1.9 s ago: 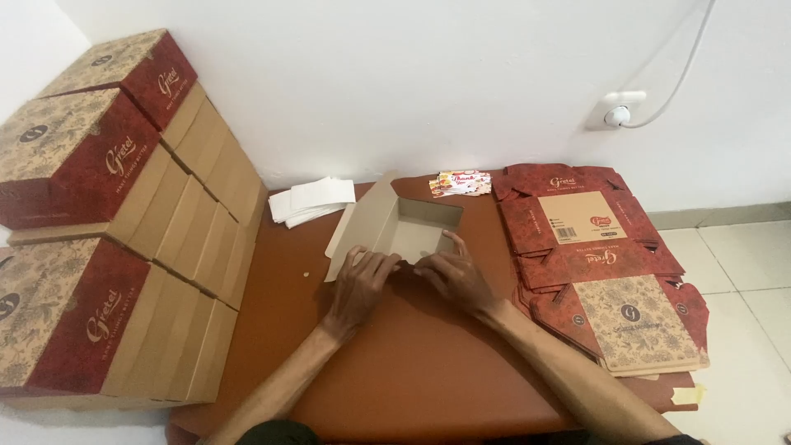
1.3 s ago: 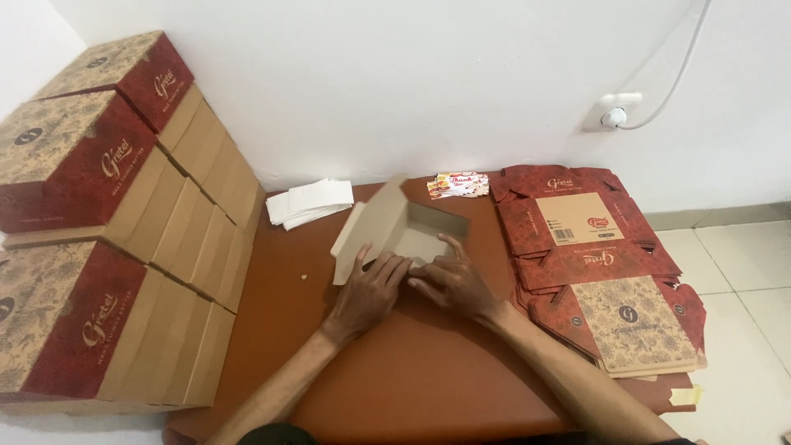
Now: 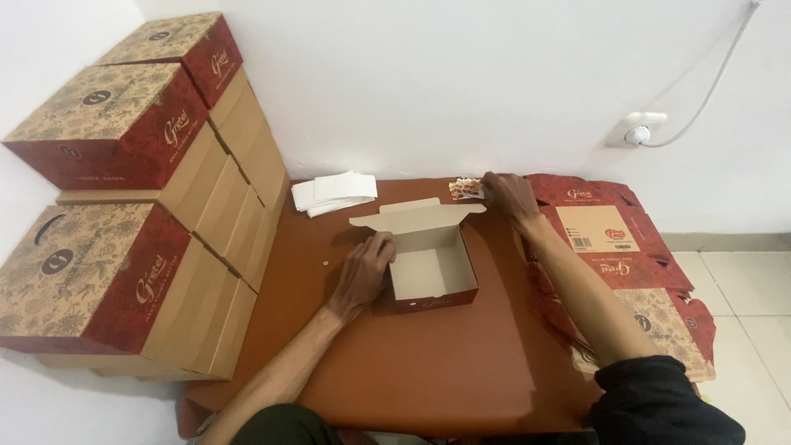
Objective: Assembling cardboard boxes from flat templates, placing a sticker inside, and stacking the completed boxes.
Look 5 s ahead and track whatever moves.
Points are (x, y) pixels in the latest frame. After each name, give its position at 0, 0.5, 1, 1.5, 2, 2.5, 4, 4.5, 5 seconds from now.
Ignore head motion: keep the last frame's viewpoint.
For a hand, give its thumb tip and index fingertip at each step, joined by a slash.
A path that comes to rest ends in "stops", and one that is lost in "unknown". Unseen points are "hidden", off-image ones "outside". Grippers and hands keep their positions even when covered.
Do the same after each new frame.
colorful thank-you sticker: (476, 188) (483, 201) (442, 262) (448, 272) stops
white paper sheet: hidden hidden hidden hidden hidden (361, 192) (461, 239) (489, 267) (489, 267)
left hand: (384, 252)/(387, 262) (384, 253)/(387, 261) (376, 241)/(392, 223) (333, 229)/(330, 196) (344, 225)/(338, 196) (347, 223)/(340, 192) (410, 266)/(411, 251) (362, 223)/(361, 213) (373, 228)/(382, 213)
right hand: (486, 197)/(489, 188) (475, 212)/(473, 198) (475, 229)/(469, 227) (480, 238)/(471, 212) (480, 238)/(469, 215) (481, 237)/(472, 214) (476, 240)/(470, 214) (475, 241)/(469, 217) (494, 226)/(524, 197)

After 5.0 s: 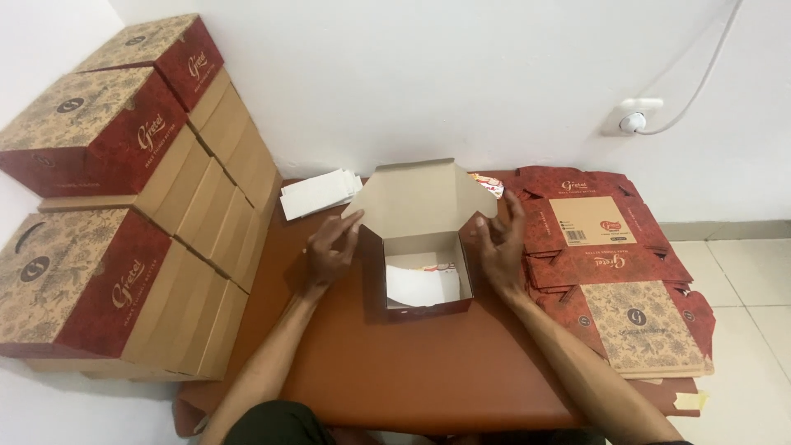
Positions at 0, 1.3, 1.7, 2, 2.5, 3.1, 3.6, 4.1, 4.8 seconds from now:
left hand: (358, 226)/(365, 210) (386, 257)/(389, 225) (385, 254)/(390, 224) (385, 255)/(390, 225) (384, 268)/(389, 229) (395, 270)/(402, 253) (396, 275)/(401, 260) (399, 280)/(395, 228) (407, 288)/(390, 216)
right hand: (480, 220)/(509, 190) (463, 247)/(460, 217) (470, 233)/(480, 201) (464, 238)/(465, 213) (470, 258)/(456, 226) (443, 261)/(434, 246) (441, 267)/(435, 253) (434, 267)/(434, 255) (446, 250)/(439, 238)

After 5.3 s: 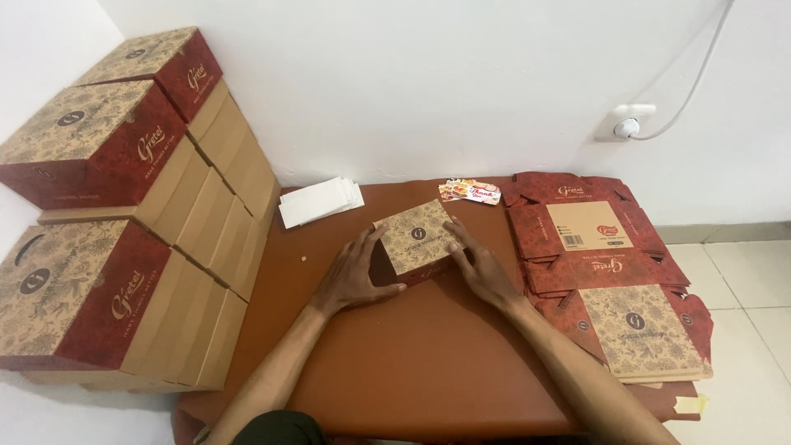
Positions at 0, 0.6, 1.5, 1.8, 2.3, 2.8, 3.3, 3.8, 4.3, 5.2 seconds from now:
red and tan cardboard box: (417, 241) (417, 241) (404, 219) (305, 215) outside outside outside (28, 255) stops
left hand: (404, 296)/(389, 225) (406, 294)/(389, 224) (404, 266)/(366, 200) (334, 294)/(237, 215) (56, 312)/outside (112, 287)/outside (65, 290)/outside (126, 342)/outside (172, 369)/(24, 405) (402, 279)/(404, 263)
right hand: (450, 246)/(443, 224) (458, 241)/(451, 217) (472, 236)/(468, 208) (467, 240)/(465, 211) (459, 245)/(461, 216) (458, 247)/(460, 217) (456, 247)/(459, 218) (458, 247)/(460, 221) (450, 251)/(456, 219) (508, 242)/(530, 222)

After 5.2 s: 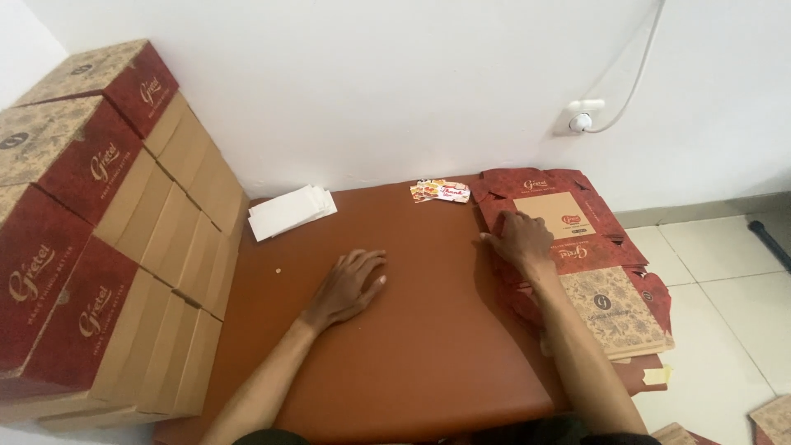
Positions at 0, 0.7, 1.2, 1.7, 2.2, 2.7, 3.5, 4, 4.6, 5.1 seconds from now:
flat red and tan box template: (572, 253) (576, 257) (582, 257) (585, 248) (602, 230) (572, 260) (594, 224) (543, 182) (405, 237) (402, 243)
left hand: (383, 280)/(384, 264) (378, 283)/(383, 270) (379, 283)/(384, 270) (380, 283)/(383, 270) (380, 285)/(385, 269) (380, 284)/(383, 270) (382, 286)/(386, 268) (365, 269)/(364, 235) (359, 270)/(340, 229) (372, 281)/(341, 231)
right hand: (483, 237)/(502, 216) (508, 215)/(514, 212) (519, 223)/(523, 214) (539, 219)/(544, 200) (610, 170)/(602, 196) (504, 241)/(520, 231) (580, 167)/(590, 148) (613, 118)/(618, 204) (457, 192)/(467, 189) (444, 267)/(439, 224)

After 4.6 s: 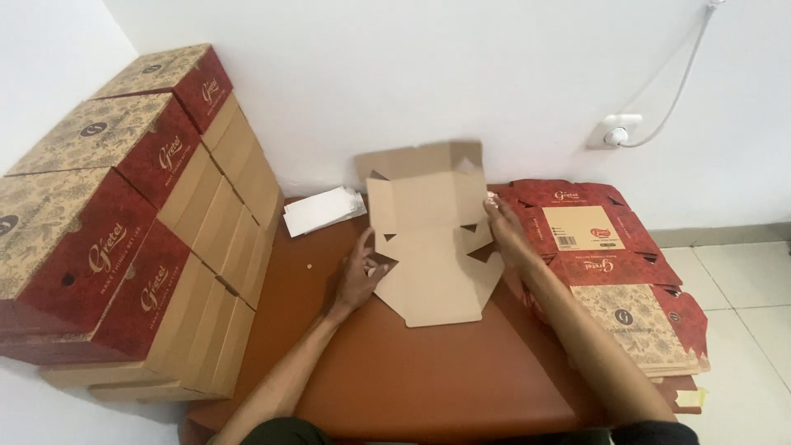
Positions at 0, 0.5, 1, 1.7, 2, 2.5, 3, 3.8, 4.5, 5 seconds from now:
left hand: (384, 268)/(368, 228) (396, 280)/(368, 229) (398, 286)/(406, 260) (409, 302)/(409, 281) (412, 307)/(412, 282) (414, 307)/(420, 272) (402, 303)/(421, 264) (429, 305)/(409, 292) (429, 298)/(389, 247) (421, 293)/(421, 252)
right hand: (484, 198)/(494, 197) (467, 271)/(465, 228) (459, 286)/(456, 283) (452, 292)/(448, 284) (436, 297)/(441, 270) (443, 293)/(444, 270) (476, 278)/(460, 273) (443, 309)/(456, 285) (449, 268)/(485, 242) (457, 265)/(451, 240)

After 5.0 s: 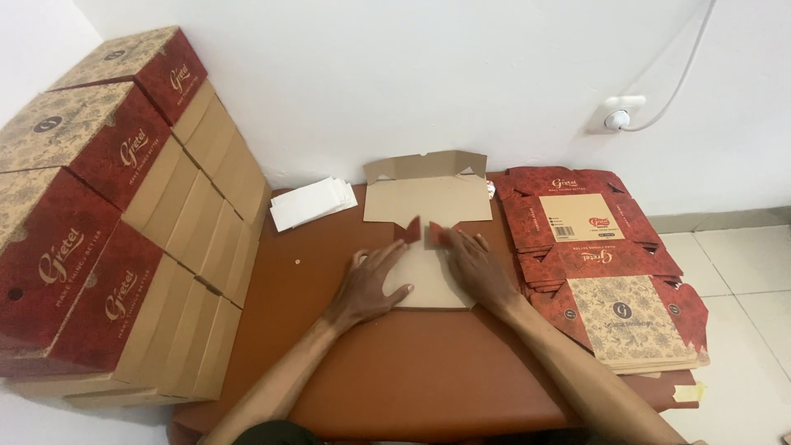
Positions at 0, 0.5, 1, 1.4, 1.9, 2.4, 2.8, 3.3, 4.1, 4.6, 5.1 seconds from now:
flat red and tan box template: (425, 234) (426, 240) (422, 245) (423, 241) (423, 239) (414, 231) (420, 233) (411, 239) (415, 248) (422, 261) (421, 265)
left hand: (410, 287)/(410, 245) (410, 285)/(409, 258) (406, 301)/(414, 262) (399, 280)/(381, 260) (405, 314)/(405, 297) (374, 277)/(340, 240) (379, 274)/(345, 222) (378, 248)/(346, 210) (386, 262)/(356, 213) (359, 286)/(383, 278) (392, 300)/(405, 267)
right hand: (448, 256)/(441, 231) (445, 260)/(438, 249) (451, 259)/(433, 253) (464, 241)/(470, 233) (461, 238)/(466, 237) (465, 244)/(464, 234) (490, 234)/(492, 229) (451, 244)/(474, 213) (437, 265)/(456, 221) (468, 249)/(462, 264) (430, 276)/(431, 244)

